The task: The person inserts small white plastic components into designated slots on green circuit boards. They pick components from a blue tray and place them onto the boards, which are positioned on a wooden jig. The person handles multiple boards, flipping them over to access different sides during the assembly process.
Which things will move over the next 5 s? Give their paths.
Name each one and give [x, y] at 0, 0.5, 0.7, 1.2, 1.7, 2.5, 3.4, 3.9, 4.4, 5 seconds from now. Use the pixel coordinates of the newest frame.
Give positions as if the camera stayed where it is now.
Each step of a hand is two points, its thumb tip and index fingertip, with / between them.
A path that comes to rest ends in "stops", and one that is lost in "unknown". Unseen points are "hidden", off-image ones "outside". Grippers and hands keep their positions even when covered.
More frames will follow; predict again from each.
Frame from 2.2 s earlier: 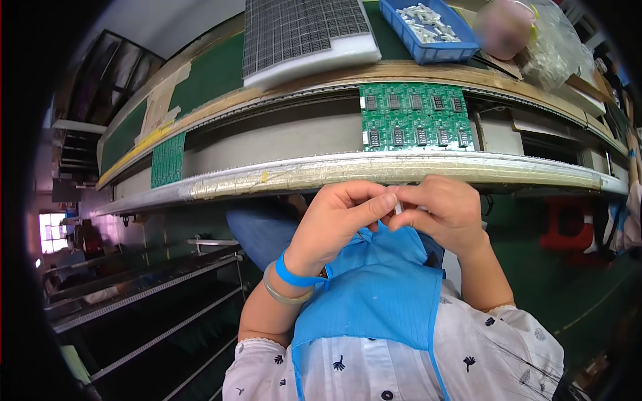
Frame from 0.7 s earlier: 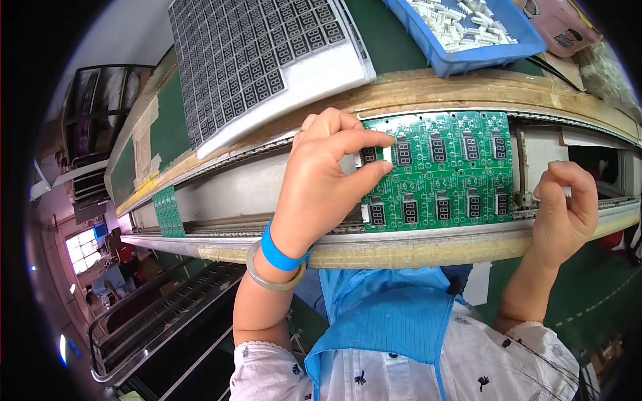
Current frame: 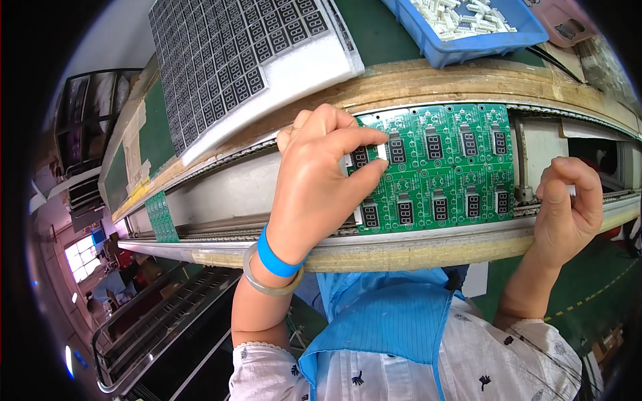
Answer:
small white plastic connector: hidden [527, 174] [452, 219] [408, 255] [399, 280] [392, 212] stops
small white plastic connector: hidden hidden hidden hidden hidden hidden hidden hidden [445, 265] [426, 259]
small white plastic connector: hidden hidden hidden hidden hidden hidden hidden hidden [455, 257] [436, 289]
left hand: [370, 166]/[377, 141] [357, 192]/[357, 161] [371, 240]/[379, 210] [384, 271]/[391, 248] [381, 284]/[387, 267] [379, 223]/[388, 201] [372, 219]/[384, 202] [373, 221]/[386, 195] [412, 273]/[429, 254] [408, 261]/[416, 247]
right hand: [537, 189]/[555, 159] [555, 160]/[522, 147] [468, 215]/[425, 183] [420, 244]/[400, 229] [411, 277]/[398, 267] [489, 242]/[485, 228] unknown

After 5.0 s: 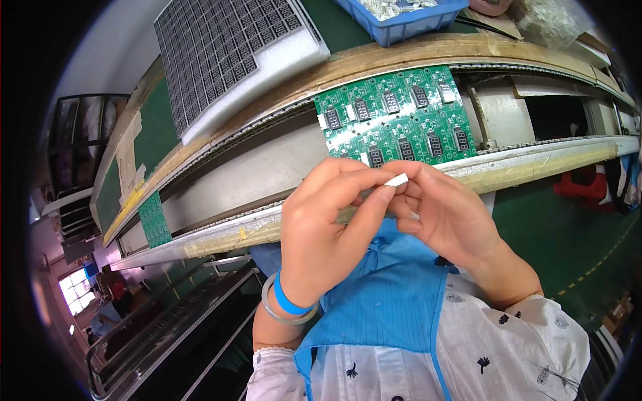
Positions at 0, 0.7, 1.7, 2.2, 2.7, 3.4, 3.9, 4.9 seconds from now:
small white plastic connector: [396, 181] [407, 164] [375, 112] [377, 111] [378, 112] [381, 104] stops
small white plastic connector: [414, 216] hidden hidden hidden hidden [441, 138] [409, 166] [414, 200]
left hand: [382, 192]/[387, 177] [394, 181]/[402, 150] [364, 132]/[361, 102] [369, 126]/[364, 106] [372, 128]/[368, 106] [408, 159]/[408, 125] [400, 183]/[401, 153] [397, 206]/[400, 180]
right hand: [436, 166]/[386, 167] [419, 177]/[412, 166] [454, 125]/[449, 109] [479, 109]/[476, 97] [481, 110]/[479, 97] [512, 92]/[429, 75] [460, 147]/[414, 110] [438, 191]/[425, 182]

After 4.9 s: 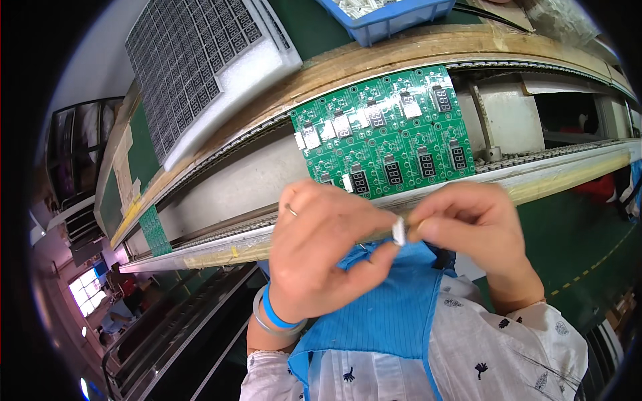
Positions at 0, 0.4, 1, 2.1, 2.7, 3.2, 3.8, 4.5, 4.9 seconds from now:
small white plastic connector: [399, 232] [381, 177] stops
small white plastic connector: hidden hidden hidden hidden hidden [366, 28] [370, 103] [393, 84] [408, 91]
left hand: [380, 238]/[381, 215] [364, 192]/[371, 171] [364, 189]/[373, 166] outside outside [337, 18]/[374, 16] [366, 111]/[368, 83] [379, 100]/[384, 66] [404, 106]/[411, 62]
right hand: [426, 223]/[412, 211] [479, 155]/[467, 140] [487, 150]/[475, 135] outside outside outside outside/[472, 7] [409, 70]/[392, 90] [416, 87]/[406, 96]

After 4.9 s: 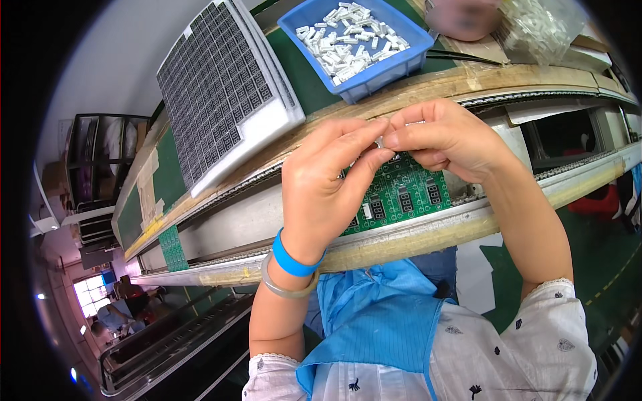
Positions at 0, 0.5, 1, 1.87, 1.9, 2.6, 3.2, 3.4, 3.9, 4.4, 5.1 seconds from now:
small white plastic connector: [381, 142] [378, 153] stops
small white plastic connector: hidden hidden hidden [401, 107] [399, 109] [372, 123] [369, 151] [362, 162] [394, 203] stops
left hand: [382, 154]/[383, 117] [373, 165]/[369, 143] [373, 169]/[372, 147] [373, 136]/[369, 117] [372, 133]/[369, 115] [361, 133]/[361, 118] [365, 165]/[358, 140] [354, 178]/[345, 154] [385, 216]/[386, 195] [388, 218]/[388, 196] [386, 132]/[392, 113]
right hand: [387, 138]/[383, 145] [402, 105]/[396, 121] [398, 106]/[393, 124] [421, 89]/[378, 95] [421, 92]/[377, 97] [371, 115]/[371, 139] [376, 155]/[364, 151] [380, 149]/[369, 148] [398, 117]/[386, 127] [394, 117]/[381, 129] [427, 64]/[362, 104]

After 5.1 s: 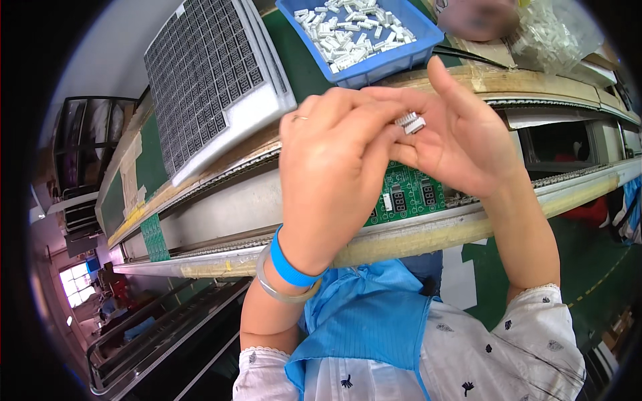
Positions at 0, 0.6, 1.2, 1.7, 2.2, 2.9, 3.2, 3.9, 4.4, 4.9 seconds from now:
small white plastic connector: [405, 119] [385, 107] [392, 114] [388, 117] [403, 142] stops
left hand: [385, 128]/[395, 107] [372, 113]/[375, 100] [384, 132]/[383, 93] [384, 140]/[378, 103] [395, 157]/[395, 131] [397, 157]/[394, 133] [397, 158]/[394, 134] [397, 159]/[396, 133] [393, 155]/[389, 137] [391, 152]/[391, 136]
right hand: [435, 59]/[360, 95] [415, 77]/[379, 105] [403, 108]/[387, 122] [408, 90]/[404, 100] [437, 74]/[418, 84] [437, 77]/[416, 85] [437, 77]/[416, 85] [437, 77]/[417, 88] [437, 78]/[418, 84] [438, 76]/[421, 82]

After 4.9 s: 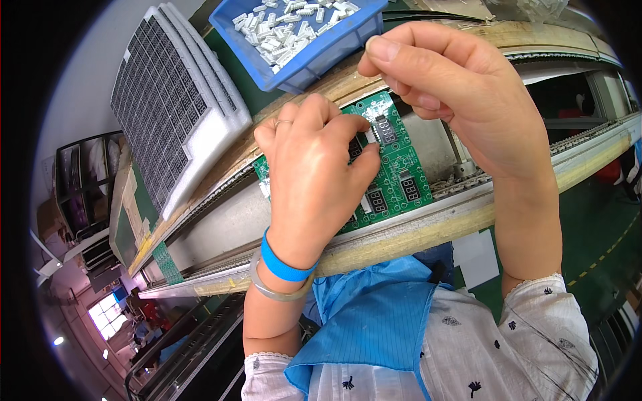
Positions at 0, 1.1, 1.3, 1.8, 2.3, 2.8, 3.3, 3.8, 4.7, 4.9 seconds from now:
small white plastic connector: hidden [395, 52] [377, 66] [337, 110] [347, 119] [370, 168] [397, 189] [398, 190] [397, 196] [397, 196]
left hand: [363, 146]/[358, 127] [356, 129]/[351, 110] [327, 104]/[321, 86] [346, 123]/[336, 96] [341, 133]/[327, 99] [365, 182]/[353, 151] [385, 204]/[383, 180] [389, 205]/[384, 183] [209, 257]/[239, 235] [212, 254]/[241, 233]
right hand: [382, 50]/[367, 62] outside/[359, 31] [427, 2]/[340, 43] [352, 93]/[331, 101] [353, 105]/[335, 104] [370, 50]/[357, 64] [358, 47]/[345, 71] [359, 49]/[345, 73] [278, 246]/[281, 220] [277, 245]/[292, 213]

